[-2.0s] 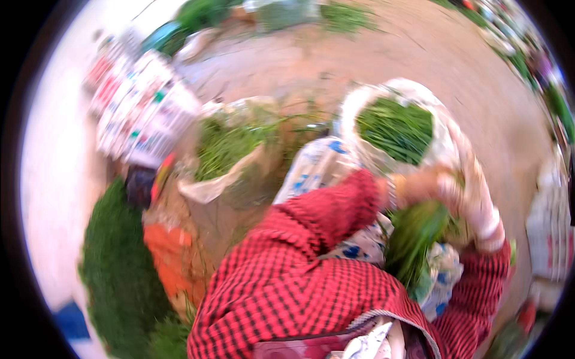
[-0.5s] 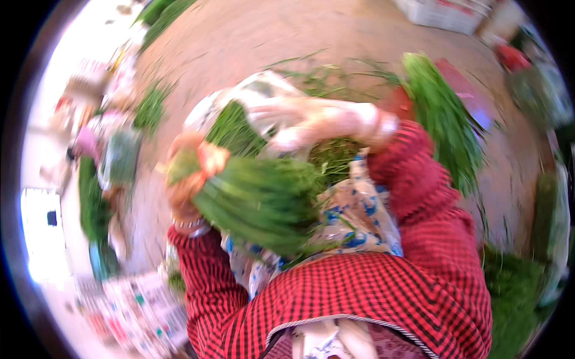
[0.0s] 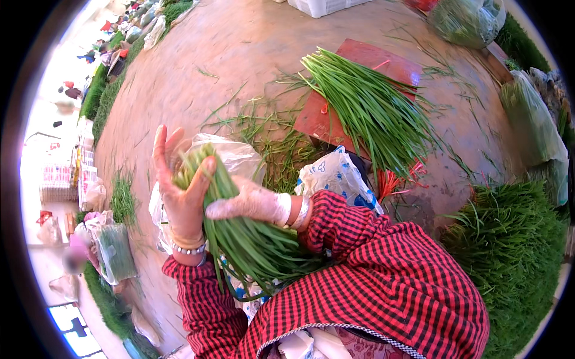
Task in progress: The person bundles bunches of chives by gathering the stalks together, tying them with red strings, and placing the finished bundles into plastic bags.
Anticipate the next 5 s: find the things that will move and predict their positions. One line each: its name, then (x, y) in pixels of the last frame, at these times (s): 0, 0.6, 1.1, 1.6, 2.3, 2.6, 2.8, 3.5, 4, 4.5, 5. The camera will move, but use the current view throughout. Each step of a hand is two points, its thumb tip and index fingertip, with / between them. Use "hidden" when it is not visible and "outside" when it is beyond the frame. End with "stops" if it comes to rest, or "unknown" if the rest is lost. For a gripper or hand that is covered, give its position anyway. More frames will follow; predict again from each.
bunch of green chives: (238, 224) (221, 194) outside (342, 95) (339, 91) (335, 90) (337, 90) (336, 90) (340, 93) (342, 88) (342, 88)
red string: (327, 106) (327, 106) (327, 106) (327, 106) (327, 106) (327, 106) (327, 106) (327, 106) (327, 106) (362, 61) (361, 55)
left hand: (207, 159)/(171, 129) (224, 146)/(183, 116) outside (312, 98)/(314, 90) (314, 96)/(308, 102) (307, 79)/(304, 77) (305, 83)/(301, 81) (295, 61)/(293, 67) (186, 90)/(191, 92) (325, 127)/(317, 115) (316, 123)/(312, 120)
right hand: (212, 214)/(196, 189) (210, 197)/(203, 130) (275, 27)/outside (322, 86)/(342, 54) (330, 81)/(347, 65) (327, 89)/(343, 59) (327, 92)/(345, 63) (325, 89)/(342, 63) (331, 87)/(347, 64) (370, 75)/(378, 79) (368, 69)/(375, 60)

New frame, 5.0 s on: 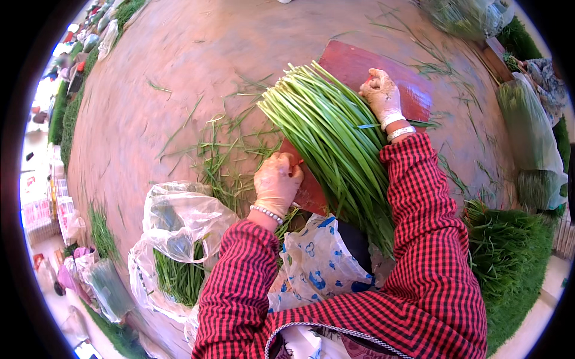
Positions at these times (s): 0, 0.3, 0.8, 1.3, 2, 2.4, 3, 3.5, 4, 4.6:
bunch of green chives: (334, 139) (334, 139) (330, 139) (339, 158) (338, 172) (341, 170) (364, 174) (367, 142) stops
red string: (362, 89) (286, 163) (301, 153) (324, 174) (311, 158) (311, 143) (309, 178) (333, 144) stops
left hand: (297, 168)/(292, 165) (273, 174)/(272, 172) (291, 154)/(297, 149) (316, 174)/(322, 169) (306, 155)/(311, 158) (308, 142)/(310, 147) (272, 127)/(264, 121) (288, 152)/(289, 142) (302, 157)/(296, 152) (225, 154)/(229, 149)
right hand: (360, 86)/(368, 71) (348, 91)/(355, 74) (355, 86)/(352, 87) (327, 110)/(328, 109) (315, 147)/(312, 141) (317, 142)/(314, 126) (301, 149)/(301, 144) (337, 157)/(337, 151) (343, 167)/(343, 162) (344, 158)/(345, 152)

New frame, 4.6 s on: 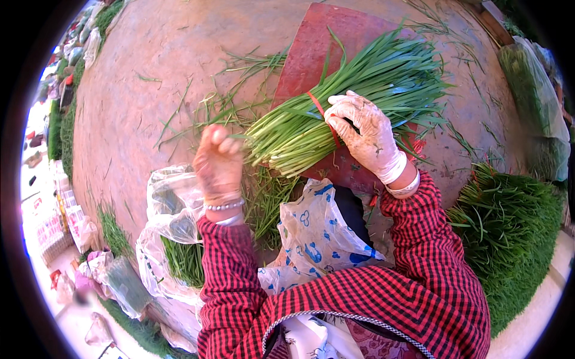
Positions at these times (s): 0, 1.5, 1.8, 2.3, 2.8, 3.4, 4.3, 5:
bunch of green chives: (350, 103) (367, 98) (369, 94) (365, 96) (357, 96) (359, 96) outside (329, 81)
red string: (319, 108) hidden (323, 113) (323, 113) (323, 113) (323, 113) (313, 83) (291, 102)
left hand: (208, 133)/(211, 126) (325, 149)/(314, 95) (329, 147)/(307, 92) (329, 150)/(301, 87) (332, 145)/(304, 83) (333, 147)/(308, 85) (391, 157)/(339, 28) (307, 143)/(268, 107)
right hand: (332, 120)/(332, 114) (322, 137)/(320, 127) (304, 68)/(302, 53) (321, 85)/(324, 85) (418, 76)/(419, 66) (371, 141)/(373, 138) (369, 161)/(380, 91) (308, 175)/(303, 166)

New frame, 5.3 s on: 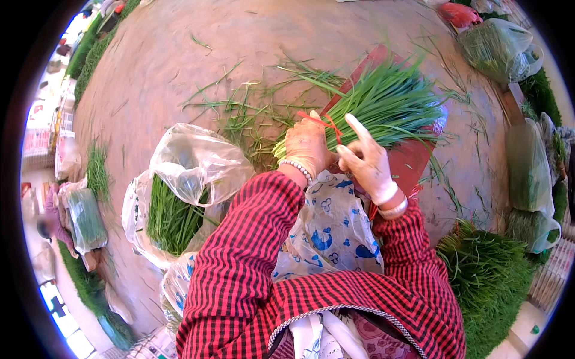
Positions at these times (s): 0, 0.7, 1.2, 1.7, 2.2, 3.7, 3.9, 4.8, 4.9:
bunch of green chives: (368, 112) (380, 128) (336, 102) (361, 130) (301, 124) (194, 222) (194, 230) outside outside
red string: (331, 126) (356, 151) (307, 118) (338, 154) (285, 147) (210, 238) (209, 252) outside outside
left hand: (335, 156)/(314, 124) (351, 176)/(340, 126) (322, 151)/(299, 112) (336, 169)/(323, 130) (302, 157)/(300, 140) (193, 250)/(203, 249) (190, 250)/(198, 252) outside outside
right hand: (343, 150)/(345, 126) (364, 160)/(364, 177) (317, 125)/(319, 143) (347, 158)/(349, 174) (330, 168)/(330, 142) (230, 253)/(225, 222) (230, 261)/(223, 224) outside/(161, 354) (188, 302)/(179, 293)

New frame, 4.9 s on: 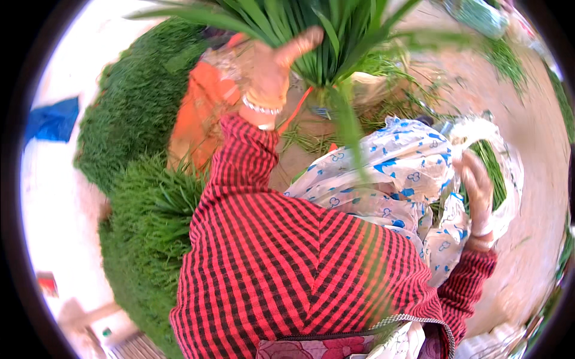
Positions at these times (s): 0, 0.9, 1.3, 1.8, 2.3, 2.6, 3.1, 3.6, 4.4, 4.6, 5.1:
bunch of green chives: (319, 36) (202, 178) (206, 183) hidden hidden hidden hidden hidden (182, 170) (182, 170) hidden
red string: (307, 94) (247, 179) (251, 186) hidden hidden hidden hidden hidden hidden hidden hidden
red string: hidden hidden hidden hidden hidden hidden (391, 344) (390, 338) (437, 335) (452, 333) (488, 323)
left hand: (317, 49)/(323, 35) (196, 183)/(200, 202) (183, 210)/(180, 222) (320, 42)/(316, 32) (489, 219)/(491, 228) (490, 252)/(492, 257) (394, 339)/(393, 343) (409, 348)/(405, 343) (488, 231)/(489, 225) (477, 190)/(475, 177) (486, 123)/(486, 109)
right hand: (465, 174)/(466, 156) (447, 208)/(445, 203) (440, 209)/(439, 204) (467, 290)/(471, 285) (363, 303)/(364, 303) (375, 293)/(378, 291) (383, 319)/(384, 317) (373, 300)/(371, 299) outside/(461, 357) (496, 253)/(498, 245) (466, 198)/(465, 193)

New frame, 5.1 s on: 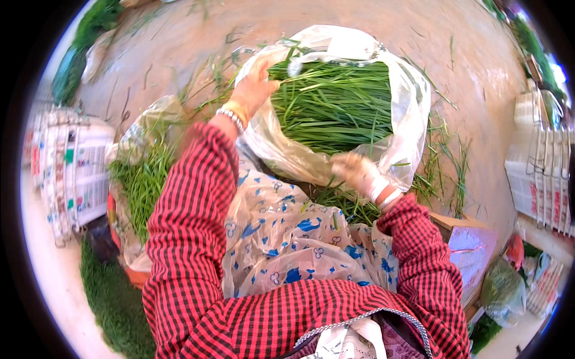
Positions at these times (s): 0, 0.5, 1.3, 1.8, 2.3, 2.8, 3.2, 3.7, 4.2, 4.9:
translucent white plastic bag of chives: (334, 108) (329, 117) (328, 121) (323, 113) (325, 111) (315, 100) (322, 96) (324, 121) (335, 121) (335, 121)
bunch of green chives: (332, 103) (332, 103) (324, 98) (324, 91) (326, 87) (319, 80) (335, 82) (421, 115) (464, 161) (411, 240)
left hand: (278, 84)/(268, 63) (254, 112)/(243, 101) (279, 108)/(274, 114) (281, 80)/(290, 87) (295, 112)/(291, 88) (332, 111)/(327, 85) (313, 85)/(304, 64) (300, 114)/(302, 96) (406, 206)/(417, 69) (419, 193)/(427, 197)
right hand: (336, 170)/(334, 160) (323, 97)/(319, 85) (299, 123)/(297, 109) (305, 88)/(295, 82) (328, 91)/(325, 69) (312, 101)/(306, 84) (323, 91)/(322, 78) (491, 103)/(497, 76) (518, 176)/(517, 147) (407, 254)/(423, 213)

